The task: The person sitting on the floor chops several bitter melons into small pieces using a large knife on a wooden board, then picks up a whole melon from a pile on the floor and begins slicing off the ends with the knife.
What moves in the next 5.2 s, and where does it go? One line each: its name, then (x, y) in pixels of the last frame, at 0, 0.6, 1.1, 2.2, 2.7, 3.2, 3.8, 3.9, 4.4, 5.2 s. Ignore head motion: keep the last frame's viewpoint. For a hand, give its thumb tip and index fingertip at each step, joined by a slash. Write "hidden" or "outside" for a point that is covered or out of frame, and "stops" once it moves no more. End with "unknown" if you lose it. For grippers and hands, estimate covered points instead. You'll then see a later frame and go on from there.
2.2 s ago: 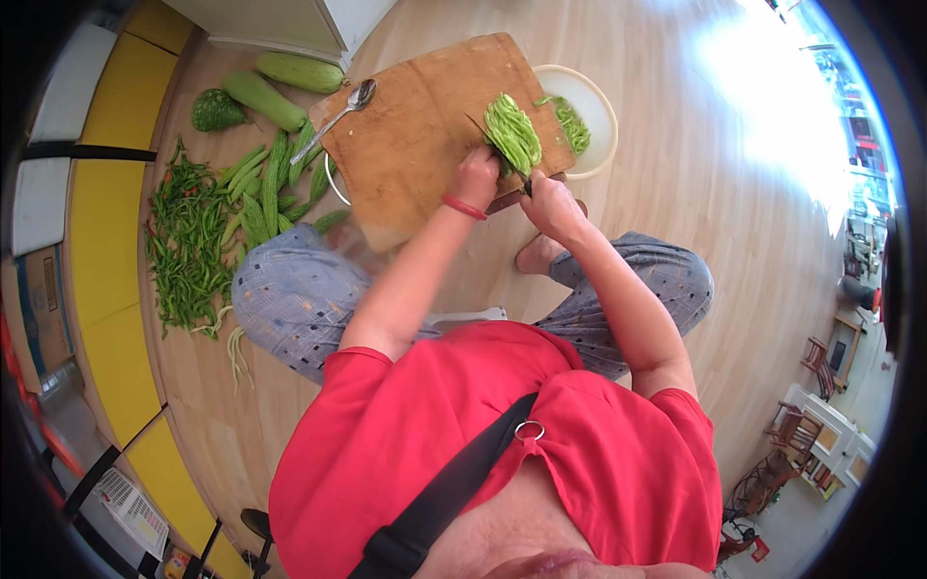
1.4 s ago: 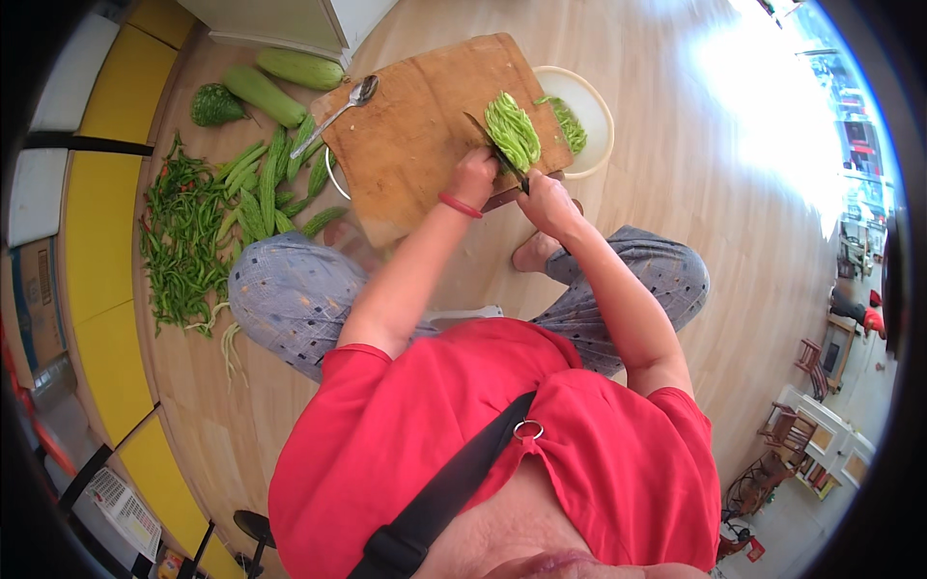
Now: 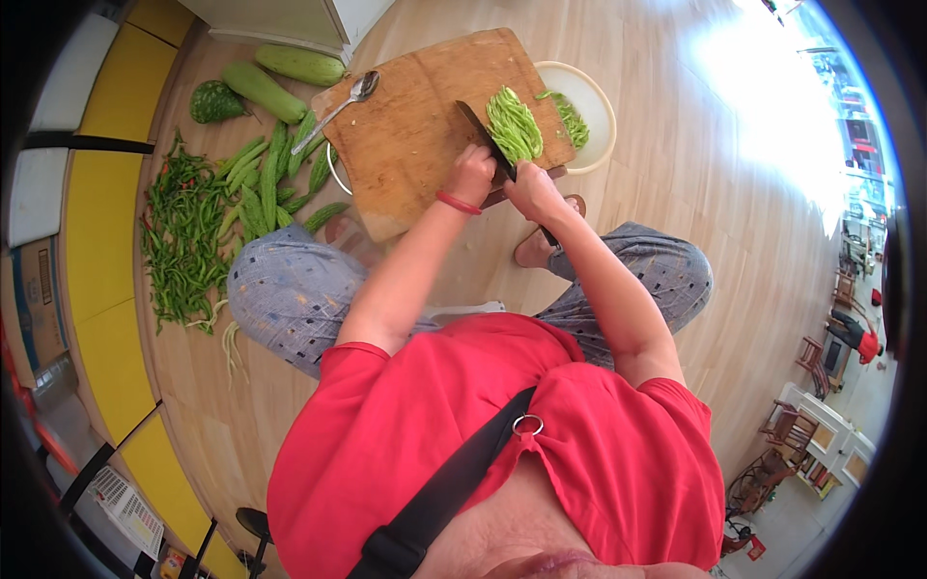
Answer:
black-handled cleaver: (497, 151) (495, 148) (494, 149) (549, 140) (485, 200) (510, 141) (559, 121) (542, 122) (528, 144) (487, 102)
bunch of bitter melon slices: (514, 126) (513, 125) (513, 126) (506, 131) (506, 131) (515, 112) (568, 113) (560, 114) stops
left hand: (488, 171)/(489, 169) (489, 169)/(489, 169) (486, 171)/(488, 168) (442, 104)/(472, 114) (434, 61)/(444, 68) (430, 115)/(443, 120) (449, 129)/(458, 134) (449, 127)/(457, 133) (454, 122)/(462, 128) (442, 131)/(450, 134)
right hand: (511, 185)/(520, 181) (514, 183)/(520, 184) (511, 183)/(515, 188) (539, 179)/(541, 185) (496, 237)/(509, 211) (514, 176)/(531, 157) (564, 141)/(564, 150) (542, 166)/(552, 160) (532, 183)/(548, 168) (494, 137)/(510, 124)

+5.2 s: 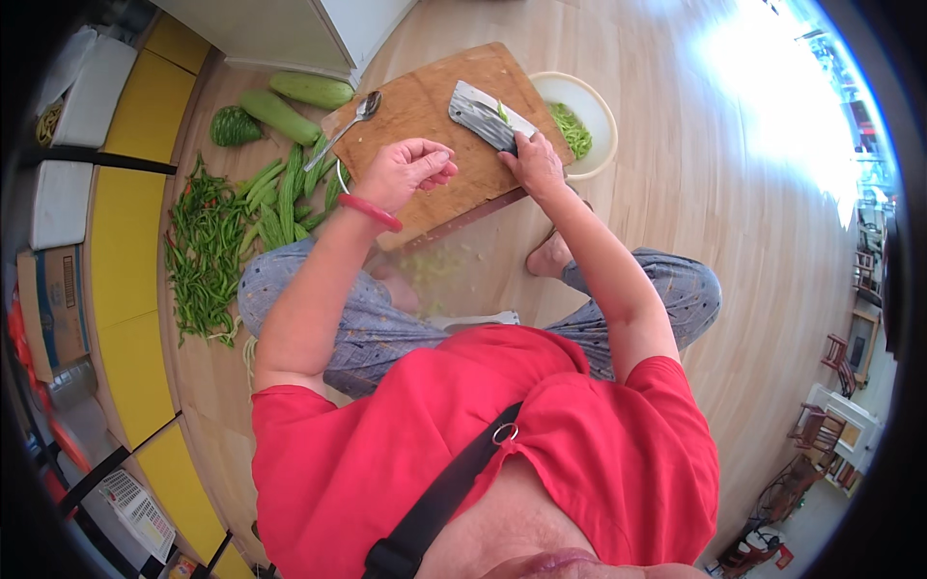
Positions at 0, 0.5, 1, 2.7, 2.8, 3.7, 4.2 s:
black-handled cleaver: (492, 122) (471, 141) (471, 141) (471, 141) (471, 141) (492, 119) (301, 233)
whole pale green bitter melon: hidden hidden hidden (322, 305) (323, 301) (194, 240) (294, 267)
left hand: (442, 155)/(452, 157) (432, 146)/(443, 149) (419, 143)/(432, 145) (321, 296)/(327, 302) (321, 292)/(327, 299) (199, 249)/(205, 239) (287, 259)/(305, 262)
right hand: (503, 157)/(518, 143) (478, 142)/(496, 137) (565, 120)/(572, 122) (504, 179)/(520, 165) (502, 180)/(520, 165) (495, 158)/(512, 159) (374, 260)/(364, 229)

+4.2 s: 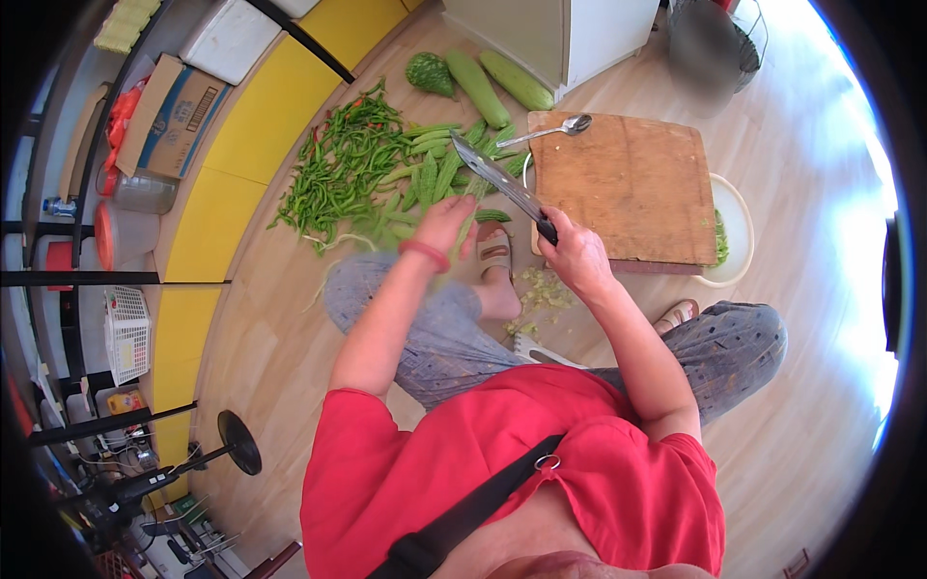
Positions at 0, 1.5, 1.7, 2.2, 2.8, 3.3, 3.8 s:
black-handled cleaver: (500, 182) (447, 202) (448, 193) (502, 189) (601, 286) (576, 259) (579, 258)
whole pale green bitter melon: (471, 207) (395, 192) (399, 191) (436, 180) (564, 192) (572, 198) (566, 200)
left hand: (472, 197)/(481, 209) (379, 182)/(384, 181) (385, 184)/(391, 182) (416, 160)/(434, 164) (552, 163)/(570, 179) (563, 173)/(572, 187) (557, 174)/(565, 186)
right hand: (544, 239)/(548, 211) (478, 259)/(481, 232) (476, 250)/(480, 224) (508, 226)/(509, 232) (593, 303)/(602, 283) (593, 324)/(605, 295) (595, 316)/(604, 294)

